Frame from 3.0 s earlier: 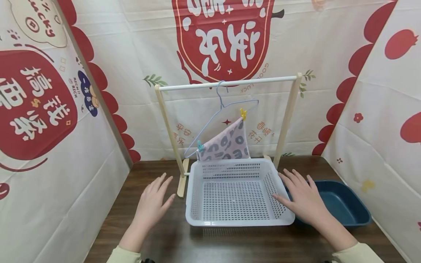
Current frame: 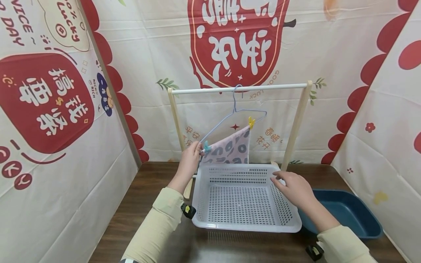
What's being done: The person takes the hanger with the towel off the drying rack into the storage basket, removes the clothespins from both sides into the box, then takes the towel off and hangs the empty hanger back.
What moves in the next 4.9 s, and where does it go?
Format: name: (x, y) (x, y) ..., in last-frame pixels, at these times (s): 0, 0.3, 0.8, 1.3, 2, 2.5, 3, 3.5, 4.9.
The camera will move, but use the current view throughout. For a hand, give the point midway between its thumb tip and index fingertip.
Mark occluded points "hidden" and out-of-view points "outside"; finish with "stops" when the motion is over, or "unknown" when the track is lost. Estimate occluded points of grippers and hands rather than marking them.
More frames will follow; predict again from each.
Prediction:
light blue wire hanger: (236, 113) (233, 108) (231, 103) (231, 99) (232, 102) (240, 117) (243, 128) (249, 140) (246, 143)
pink towel with gray letters: (232, 150) (231, 149) (230, 147) (231, 145) (232, 160) (235, 173) (237, 184) (240, 193) (239, 198)
yellow clothespin: (251, 122) (253, 119) (253, 115) (258, 113) (264, 119) (272, 137) (276, 149) (281, 162) (279, 168)
teal clothespin: (207, 147) (205, 144) (203, 141) (202, 140) (198, 145) (202, 158) (204, 167) (207, 176) (205, 181)
left hand: (209, 146) (207, 143) (204, 139) (202, 137) (197, 143) (200, 155) (202, 164) (206, 173) (204, 175)
right hand: (279, 178) (276, 173) (274, 166) (273, 161) (280, 155) (285, 154) (289, 154) (291, 158) (288, 168)

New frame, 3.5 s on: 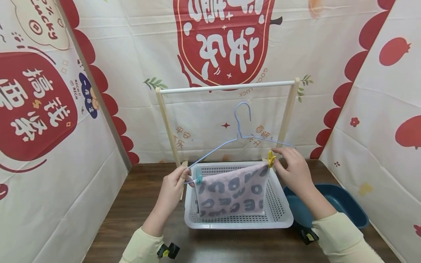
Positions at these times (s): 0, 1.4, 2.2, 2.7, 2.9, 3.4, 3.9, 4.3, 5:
light blue wire hanger: (239, 138) (237, 142) (237, 142) (235, 141) (235, 141) (233, 139) (228, 135) (228, 136) (226, 139)
pink towel with gray letters: (232, 192) (230, 197) (229, 196) (228, 197) (228, 196) (226, 195) (222, 192) (223, 193) (225, 194)
yellow clothespin: (271, 159) (270, 165) (270, 168) (270, 168) (271, 168) (277, 167) (284, 175) (289, 181) (296, 189)
teal clothespin: (199, 176) (196, 181) (195, 180) (194, 179) (194, 180) (193, 178) (190, 177) (190, 179) (191, 181)
left hand: (197, 173) (196, 176) (195, 174) (194, 173) (194, 173) (192, 173) (188, 173) (189, 174) (189, 176)
right hand: (281, 155) (278, 165) (279, 169) (281, 170) (282, 171) (289, 170) (296, 176) (302, 182) (308, 188)

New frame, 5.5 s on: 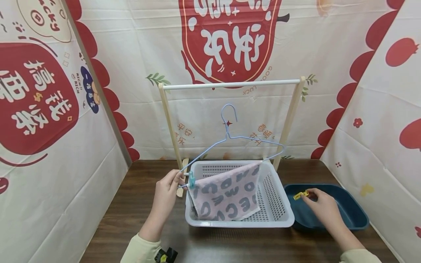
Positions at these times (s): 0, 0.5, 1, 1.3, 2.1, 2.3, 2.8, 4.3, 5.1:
light blue wire hanger: (228, 138) (228, 139) (228, 139) (228, 139) (229, 139) (230, 139) (234, 138) (242, 142) (249, 144)
pink towel with gray letters: (226, 194) (225, 194) (225, 194) (225, 193) (226, 193) (226, 194) (228, 194) (233, 197) (232, 201)
yellow clothespin: (301, 195) (301, 202) (302, 205) (303, 206) stops
teal clothespin: (191, 180) (192, 180) (192, 180) (192, 180) (192, 181) (193, 180) (195, 179) (201, 182) (208, 182)
left hand: (190, 176) (190, 176) (189, 176) (190, 176) (190, 176) (191, 176) (193, 174) (200, 175) (207, 175)
right hand: (311, 195) (313, 200) (314, 204) (315, 205) (318, 201) (318, 200) (312, 193) (271, 183) (240, 182)

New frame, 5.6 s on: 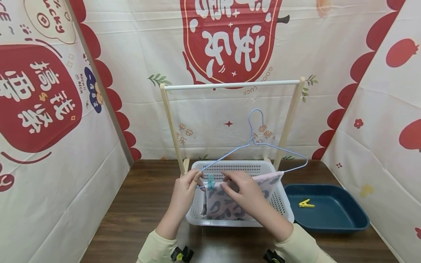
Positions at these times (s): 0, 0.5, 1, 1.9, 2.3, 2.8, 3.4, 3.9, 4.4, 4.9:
light blue wire hanger: (252, 145) (254, 146) (254, 147) (256, 148) (253, 147) (247, 144) (243, 143) (242, 142) (239, 142) (238, 143)
teal clothespin: (210, 183) (213, 182) (212, 184) (213, 186) (215, 183) (222, 183) (239, 184) (252, 183) (267, 183) (278, 185)
left hand: (210, 175) (212, 175) (212, 175) (211, 177) (210, 177) (206, 176) (202, 176) (201, 177) stops
right hand: (227, 178) (221, 180) (219, 182) (222, 183) (225, 181) (233, 180) (250, 180) (263, 180) (278, 179) (288, 180)

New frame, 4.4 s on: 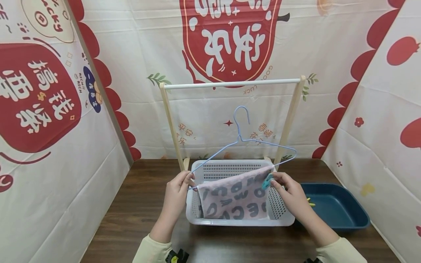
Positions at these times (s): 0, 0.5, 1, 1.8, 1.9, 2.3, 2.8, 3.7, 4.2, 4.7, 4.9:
teal clothespin: (267, 182) (279, 184) (289, 185) (309, 195) (312, 196) (319, 201) (324, 207) stops
right hand: (278, 178) (288, 179) (300, 180) (320, 189) (323, 190) (329, 196) (332, 202) (329, 196) (316, 188) (291, 181) (281, 178)

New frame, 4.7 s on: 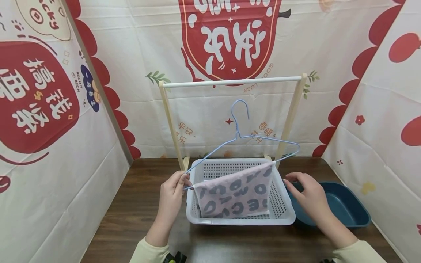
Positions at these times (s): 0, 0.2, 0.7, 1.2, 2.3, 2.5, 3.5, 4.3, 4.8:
light blue wire hanger: (238, 137) (240, 139) (246, 142) (248, 143) (247, 145) (246, 146) (243, 146) (239, 146) (235, 145)
pink towel with gray letters: (234, 194) (235, 194) (237, 199) (238, 200) (233, 195) (235, 192) (247, 191) (248, 187) (247, 183)
right hand: (292, 180) (282, 177) (255, 181) (250, 181) (260, 175) (263, 172) (281, 158) (262, 156) (268, 149)

